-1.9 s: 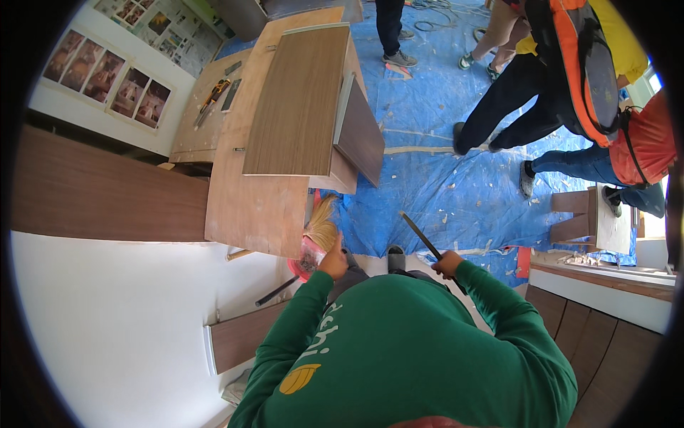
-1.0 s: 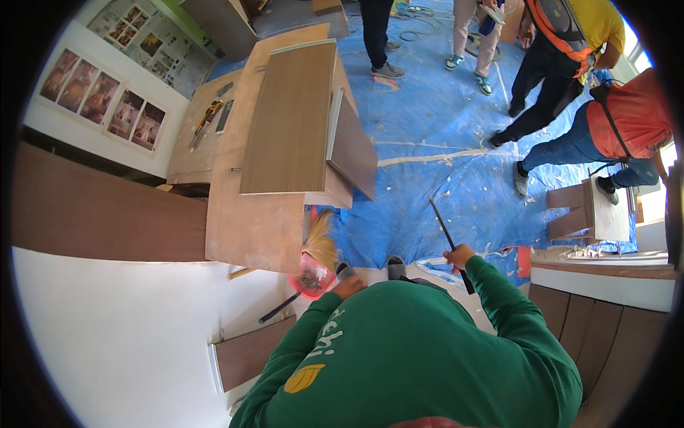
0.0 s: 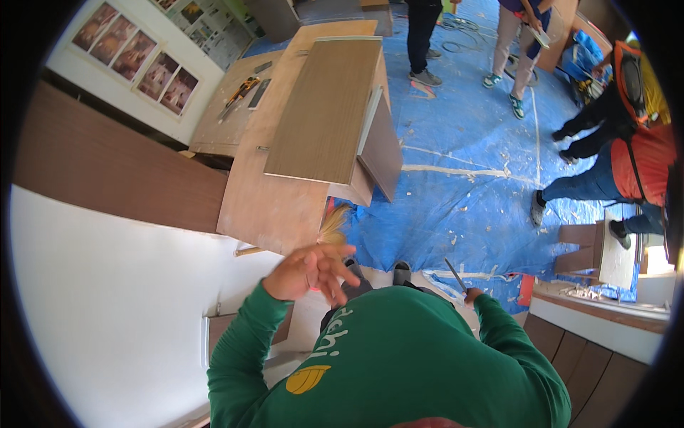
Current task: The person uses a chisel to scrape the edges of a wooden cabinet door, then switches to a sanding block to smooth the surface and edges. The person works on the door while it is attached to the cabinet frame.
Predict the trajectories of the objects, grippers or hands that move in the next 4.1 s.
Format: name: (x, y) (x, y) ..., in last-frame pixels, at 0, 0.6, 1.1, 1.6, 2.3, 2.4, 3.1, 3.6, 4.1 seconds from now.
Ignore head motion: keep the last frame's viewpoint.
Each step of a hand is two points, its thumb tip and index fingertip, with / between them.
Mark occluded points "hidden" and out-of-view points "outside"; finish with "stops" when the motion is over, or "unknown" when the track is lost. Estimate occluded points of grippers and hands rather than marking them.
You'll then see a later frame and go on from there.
metal file with black handle: (458, 279) (462, 265) (462, 265) (417, 215) (412, 222) (411, 221) (259, 138) (264, 114) (259, 112)
left hand: (323, 259)/(353, 264) outside (314, 260)/(322, 247) (354, 253)/(361, 247) (397, 266)/(394, 266) (396, 265)/(394, 266) (265, 168)/(269, 176) (260, 140)/(260, 145) (267, 137)/(259, 132)
right hand: (464, 302)/(461, 295) (463, 290)/(460, 282) (460, 284)/(465, 286) (404, 225)/(403, 234) (401, 221)/(396, 232) (402, 223)/(396, 232) (453, 275)/(458, 267) (456, 251)/(460, 250) (436, 192)/(440, 194)

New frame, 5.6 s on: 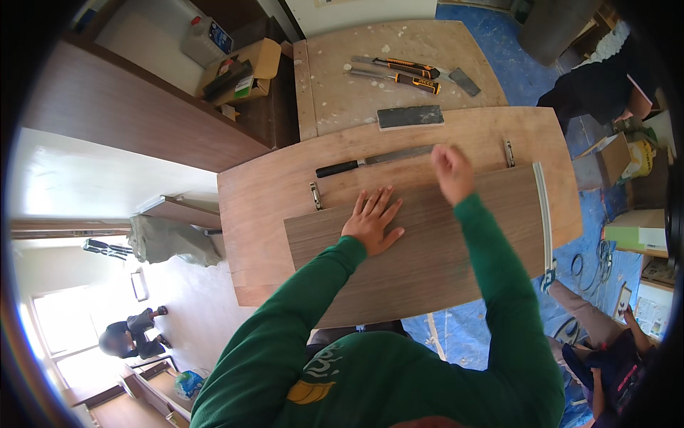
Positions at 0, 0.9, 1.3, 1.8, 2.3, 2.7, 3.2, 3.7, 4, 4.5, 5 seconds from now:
steel ruler: (383, 63) (383, 63) (420, 59) (486, 209) (450, 407) (399, 402) (442, 348) (450, 328) (454, 336) (455, 336) (464, 338)
smaller brown door panel with aluminium edge: (432, 271) (432, 271) (432, 271) (432, 271) (432, 271) (432, 271) (432, 271) (405, 269) (413, 280) (414, 291) (424, 301)
left hand: (401, 231)/(398, 199) (406, 231)/(404, 201) (404, 232)/(402, 202) (403, 225)/(400, 194) (405, 215)/(405, 184) (416, 247)/(428, 220) (412, 262)/(429, 239) (411, 261)/(428, 240) unknown
right hand: (435, 154)/(436, 156) (452, 87)/(453, 81) (463, 72)/(461, 65) (471, 205)/(472, 193) (479, 355)/(474, 340) (420, 386)/(414, 379) (448, 316)/(442, 316) (457, 294)/(449, 296) (463, 305)/(455, 306) (465, 309)/(456, 309) (473, 310)/(464, 310)

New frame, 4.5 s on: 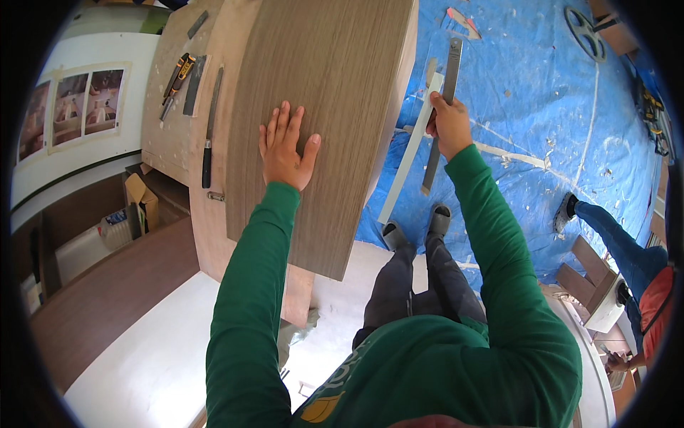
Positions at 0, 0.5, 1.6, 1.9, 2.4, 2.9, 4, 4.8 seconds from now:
steel ruler: (442, 116) (452, 106) (409, 90) (424, 97) (427, 94) (407, 73) (456, 98) (428, 81)
smaller brown door panel with aluminium edge: (411, 148) (423, 141) (393, 129) stops
right hand: (433, 92)/(429, 103) (439, 81)/(435, 93) (399, 64)/(396, 76) (412, 74)/(410, 87) (407, 72)/(411, 88) (378, 63)/(390, 75) (442, 70)/(444, 83) (421, 86)/(414, 74)

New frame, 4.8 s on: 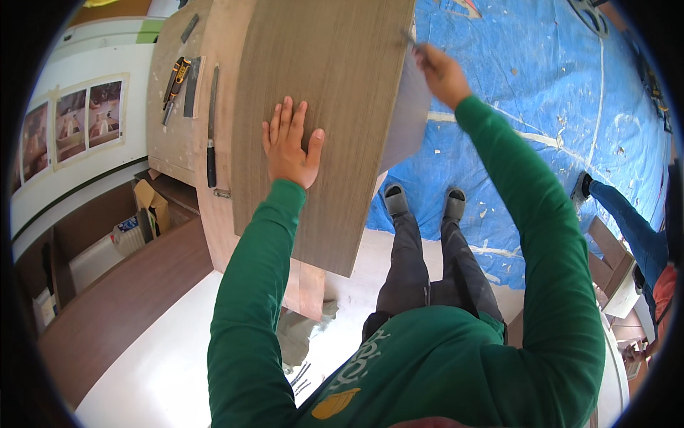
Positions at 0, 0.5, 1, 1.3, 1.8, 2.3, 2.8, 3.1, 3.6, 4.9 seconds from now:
steel ruler: (430, 60) (435, 71) (412, 210) (433, 111) (392, 241) (400, 185) (393, 229) (389, 253) hidden (384, 249)
left hand: (318, 132)/(303, 103) (315, 132)/(299, 103) (316, 129)/(301, 100) (315, 130)/(299, 101) (321, 124)/(304, 94) (318, 116)/(300, 88) unknown
right hand: (423, 65)/(414, 54) (426, 78)/(419, 72) (394, 227)/(379, 217) (420, 119)/(413, 103) (384, 237)/(373, 231) (390, 194)/(383, 184) (409, 163)/(407, 154) (381, 256)/(369, 248) (400, 163)/(399, 156) (360, 248)/(367, 253)

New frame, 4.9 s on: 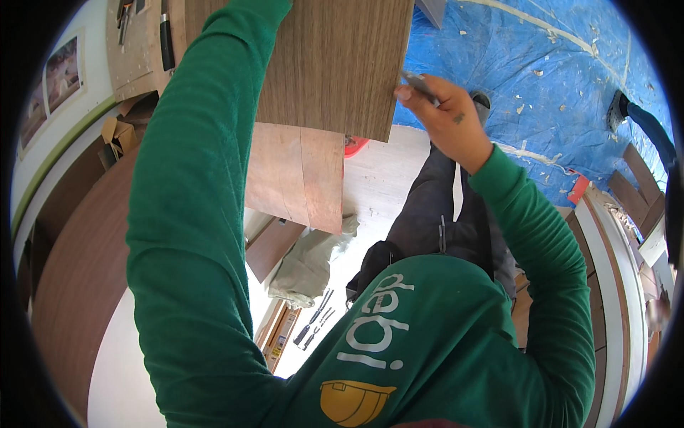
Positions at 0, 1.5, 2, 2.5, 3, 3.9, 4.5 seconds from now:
steel ruler: (436, 101) (437, 159) (450, 141) (469, 113) (443, 149) (467, 22) (423, 139)
right hand: (397, 98)/(407, 110) (417, 170)/(396, 159) outside (450, 106)/(439, 89) (423, 140)/(435, 141) (447, 2)/outside (410, 153)/(397, 144)

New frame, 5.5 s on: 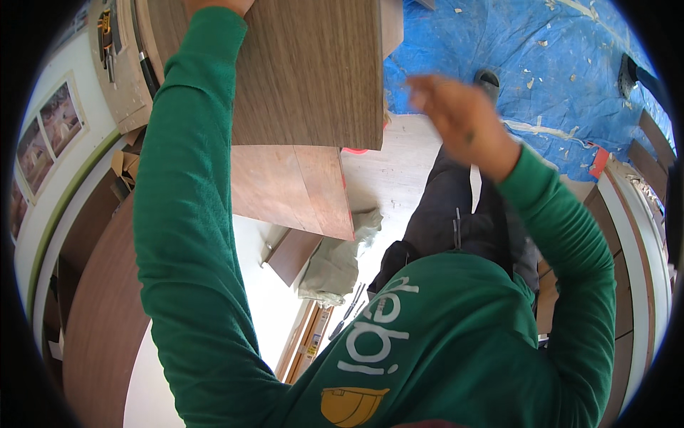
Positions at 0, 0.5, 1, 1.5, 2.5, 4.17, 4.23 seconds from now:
steel ruler: (454, 113) (457, 43) (460, 35) (448, 158) (435, 135) (465, 112) (463, 112)
right hand: (422, 112)/(409, 93) (425, 46)/(418, 30) (441, 56)/(415, 27) (430, 170)/(413, 158) (398, 155)/(402, 145) (419, 130)/(418, 120) (411, 118)/(419, 105)

